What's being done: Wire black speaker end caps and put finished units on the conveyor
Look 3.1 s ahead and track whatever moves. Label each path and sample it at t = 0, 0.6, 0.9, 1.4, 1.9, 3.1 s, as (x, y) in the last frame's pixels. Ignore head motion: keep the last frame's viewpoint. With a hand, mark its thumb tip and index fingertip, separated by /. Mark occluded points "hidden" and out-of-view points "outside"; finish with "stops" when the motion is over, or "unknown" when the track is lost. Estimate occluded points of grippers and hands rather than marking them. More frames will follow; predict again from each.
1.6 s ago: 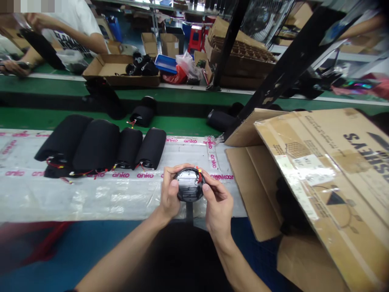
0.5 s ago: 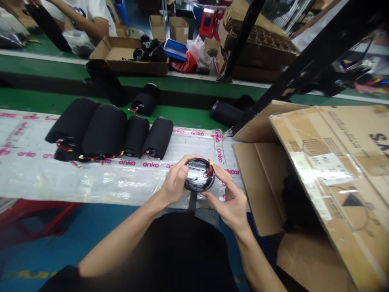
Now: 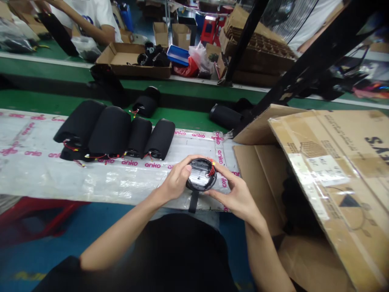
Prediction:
left hand: (193, 164)/(206, 160) (192, 164)/(205, 159) (195, 166)/(208, 158) (198, 197)/(209, 159) (190, 165)/(202, 157) (150, 106)/(153, 88)
right hand: (203, 193)/(209, 162) (200, 194)/(208, 160) (202, 193)/(209, 159) (205, 192)/(207, 162) (206, 192)/(213, 169) unknown

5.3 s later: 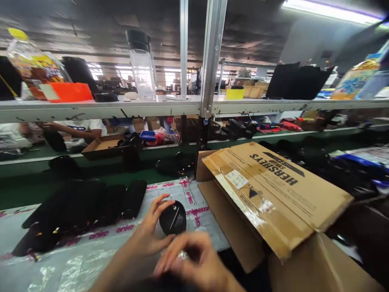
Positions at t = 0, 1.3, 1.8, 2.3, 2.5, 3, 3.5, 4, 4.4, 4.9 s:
black cylindrical speaker body with wires: (173, 219) (176, 221) (176, 221) (175, 215) (175, 213) (173, 217) (175, 219) (175, 216) (175, 213) (180, 210)
round black end cap with strap: hidden hidden (235, 214) (202, 207) (198, 201) (198, 201) (198, 201) (202, 210) (200, 210) (203, 202)

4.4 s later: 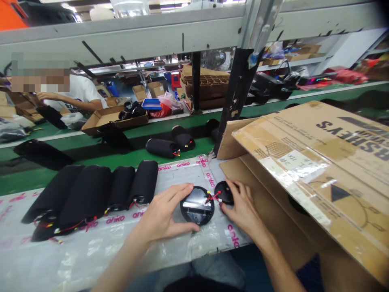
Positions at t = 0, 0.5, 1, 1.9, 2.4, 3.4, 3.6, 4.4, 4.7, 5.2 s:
black cylindrical speaker body with wires: (197, 206) (205, 206) (203, 206) (203, 208) (202, 204) (195, 208) (196, 208) (197, 211) (197, 209) (196, 207)
round black end cap with strap: (224, 193) (234, 192) (238, 199) (229, 199) (231, 198) (213, 203) (198, 206) stops
left hand: (199, 231)/(194, 188) (216, 200)/(212, 200) (212, 195)/(213, 197) (211, 195)/(214, 198) (211, 195)/(214, 198) (197, 199)/(202, 199) (176, 193)/(188, 182) (176, 206)/(184, 193) (178, 204)/(182, 197) (185, 197)/(197, 186)
right hand: (225, 199)/(225, 177) (245, 184)/(222, 176) (244, 208)/(231, 177) (229, 211)/(222, 177) (229, 209)/(225, 177) (212, 228)/(210, 181) (192, 228)/(198, 187) (212, 201)/(208, 198) (213, 202)/(211, 197) (208, 204)/(209, 198)

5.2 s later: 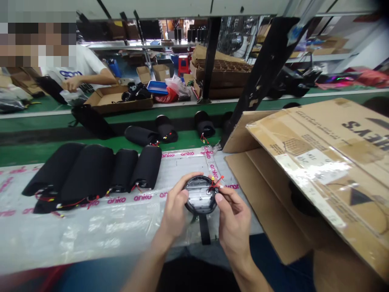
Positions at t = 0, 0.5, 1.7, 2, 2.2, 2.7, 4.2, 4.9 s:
black cylindrical speaker body with wires: (200, 196) (200, 199) (175, 146) (170, 136) (145, 86) hidden (91, 127) (91, 127)
round black end cap with strap: (201, 195) (200, 198) (170, 131) (163, 115) (128, 48) hidden hidden (73, 119)
black cylindrical speaker body with wires: (140, 135) (140, 135) (136, 139) (136, 139) (133, 135) (16, 111) (121, 163) (121, 163)
black cylindrical speaker body with wires: (166, 128) (166, 128) (166, 128) (166, 128) (166, 128) hidden (182, 210) (180, 187)
left hand: (191, 185)/(204, 176) (188, 176)/(207, 179) (145, 128)/(153, 122) (143, 134)/(143, 129) (137, 138)/(139, 130) (36, 133)/(23, 88) (149, 193)/(158, 172) (192, 201)/(171, 169)
right hand: (214, 195)/(214, 189) (211, 214)/(215, 184) unknown

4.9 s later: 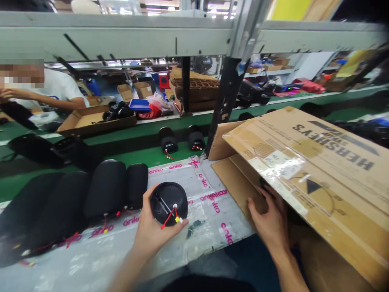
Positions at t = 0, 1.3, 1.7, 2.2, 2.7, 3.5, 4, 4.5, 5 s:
black cylindrical speaker body with wires: (169, 204) (171, 211) (170, 212) (180, 214) (178, 212) (175, 210) (181, 214) (179, 216) (181, 211)
round black end cap with strap: hidden hidden hidden (269, 214) (269, 214) (269, 214) (262, 213) (204, 196) (217, 192)
left hand: (185, 216)/(161, 186) (174, 223)/(162, 192) (170, 225)/(161, 194) (177, 226)/(162, 201) (177, 222)/(164, 197) (175, 229)/(174, 229) (187, 214)/(187, 213) (189, 205)/(190, 206) (188, 202)/(194, 203)
right hand: (250, 197)/(257, 184) (236, 152)/(226, 156) (227, 206)/(223, 204) (183, 221)/(183, 193) (199, 230)/(206, 220) (190, 233)/(182, 231) (252, 215)/(265, 194) (203, 207)/(208, 201) (227, 193)/(206, 176)

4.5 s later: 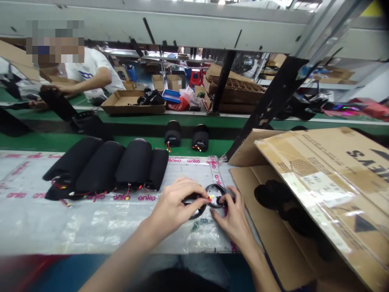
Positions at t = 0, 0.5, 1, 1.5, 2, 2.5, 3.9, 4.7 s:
round black end cap with strap: (216, 195) (235, 195) (230, 200) (226, 204) (222, 198) (221, 199) (194, 201) (193, 201)
left hand: (207, 197)/(208, 198) (207, 194)/(213, 197) (207, 195)/(213, 196) (207, 194)/(212, 197) (206, 208)/(209, 210) (201, 196)/(207, 199) (179, 189)/(187, 184) (178, 189)/(194, 182)
right hand: (213, 206)/(219, 201) (247, 198)/(226, 176) (230, 215)/(226, 179) (221, 220)/(224, 182) (228, 210)/(218, 184) (232, 205)/(218, 190) (212, 201)/(208, 188) (208, 201)/(202, 186)

